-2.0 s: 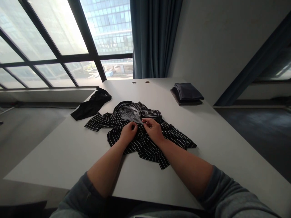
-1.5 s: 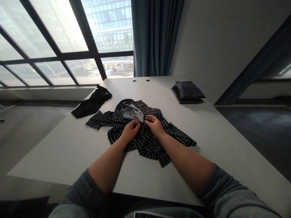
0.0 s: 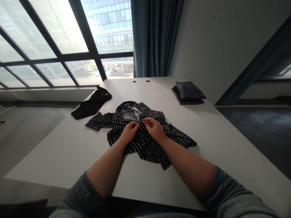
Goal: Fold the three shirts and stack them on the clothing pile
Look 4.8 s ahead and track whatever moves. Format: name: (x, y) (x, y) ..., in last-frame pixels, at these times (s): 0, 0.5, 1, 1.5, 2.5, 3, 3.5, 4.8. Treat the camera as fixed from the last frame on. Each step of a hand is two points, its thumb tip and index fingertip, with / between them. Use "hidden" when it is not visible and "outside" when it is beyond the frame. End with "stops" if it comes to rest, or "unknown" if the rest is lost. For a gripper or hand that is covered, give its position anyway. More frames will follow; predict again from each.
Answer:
right hand: (145, 124)/(143, 121) (143, 126)/(142, 124) (143, 125)/(141, 125) (142, 126)/(142, 125) (142, 126)/(139, 125) (143, 125)/(141, 125) stops

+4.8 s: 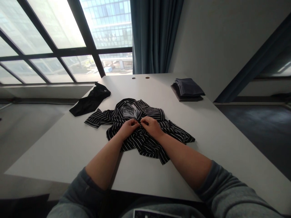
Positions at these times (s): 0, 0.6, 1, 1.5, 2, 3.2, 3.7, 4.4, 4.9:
left hand: (140, 125)/(138, 126) (139, 122)/(139, 125) (140, 123)/(139, 126) (141, 123)/(138, 126) (140, 124)/(137, 127) (132, 120)/(132, 116) (133, 120)/(132, 121) (134, 123)/(134, 124) (137, 124)/(139, 121)
right hand: (142, 123)/(141, 124) (143, 123)/(141, 123) (143, 123)/(142, 123) (143, 124)/(141, 123) (143, 124)/(142, 125) (141, 124)/(141, 126) (144, 125)/(137, 119) (144, 127)/(136, 125) (143, 123)/(140, 116)

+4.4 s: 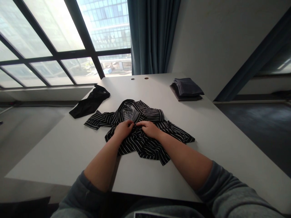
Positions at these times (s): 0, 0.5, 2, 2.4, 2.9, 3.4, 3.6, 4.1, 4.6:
left hand: (134, 124)/(134, 125) (137, 125)/(138, 122) (124, 118)/(123, 118) (127, 122)/(128, 121) (129, 122)/(129, 122) (134, 123)/(134, 123) (133, 121)/(133, 121) (135, 121)/(134, 122) (136, 121)/(135, 122)
right hand: (143, 128)/(135, 126) (143, 124)/(139, 117) (141, 124)/(138, 117) (146, 117)/(145, 113) (153, 113)/(154, 112) (153, 112)/(155, 110) (148, 115)/(150, 111) (141, 119)/(144, 117) (139, 122)/(141, 120)

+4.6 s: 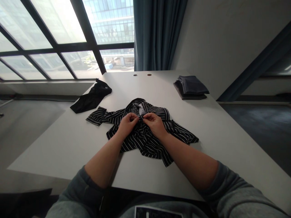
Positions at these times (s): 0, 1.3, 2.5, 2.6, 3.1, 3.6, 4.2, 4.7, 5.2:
left hand: (139, 118)/(137, 119) (141, 121)/(139, 120) (141, 120)/(138, 120) (141, 120)/(137, 120) (142, 120)/(139, 123) (141, 121)/(138, 122) (137, 123)/(139, 120) (138, 120)/(139, 120) (131, 118)/(132, 117)
right hand: (142, 119)/(144, 117) (142, 121)/(144, 118) (140, 122)/(141, 119) (140, 122)/(140, 120) (142, 122)/(140, 122) (141, 122)/(141, 122) (143, 121)/(143, 120) (149, 115)/(151, 107) (155, 112)/(158, 111)

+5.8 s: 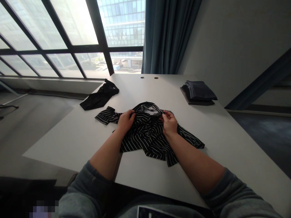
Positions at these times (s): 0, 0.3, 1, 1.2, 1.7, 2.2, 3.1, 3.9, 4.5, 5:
left hand: (134, 114)/(135, 113) (141, 118)/(141, 118) (145, 120)/(146, 121) (145, 121)/(145, 123) (146, 121)/(147, 121) (145, 121)/(146, 121) (145, 122)/(146, 123) (146, 122)/(146, 122) (146, 123)/(146, 122) (145, 121)/(146, 121)
right hand: (162, 114)/(164, 112) (158, 114)/(158, 112) (148, 121)/(149, 116) (148, 121)/(148, 118) (148, 122)/(149, 119) (147, 122)/(148, 121) stops

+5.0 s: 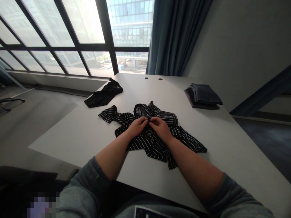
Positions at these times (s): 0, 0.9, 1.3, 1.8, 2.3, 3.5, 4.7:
left hand: (147, 121)/(148, 122) (149, 121)/(148, 122) (148, 121)/(148, 123) (147, 125)/(144, 125) (148, 124)/(147, 125) (147, 121)/(145, 120) (148, 129)/(154, 124)
right hand: (149, 123)/(150, 121) (150, 123)/(149, 122) (150, 123)/(149, 122) (148, 125)/(146, 126) (149, 124)/(148, 125) (150, 122)/(149, 124) (163, 118)/(158, 114)

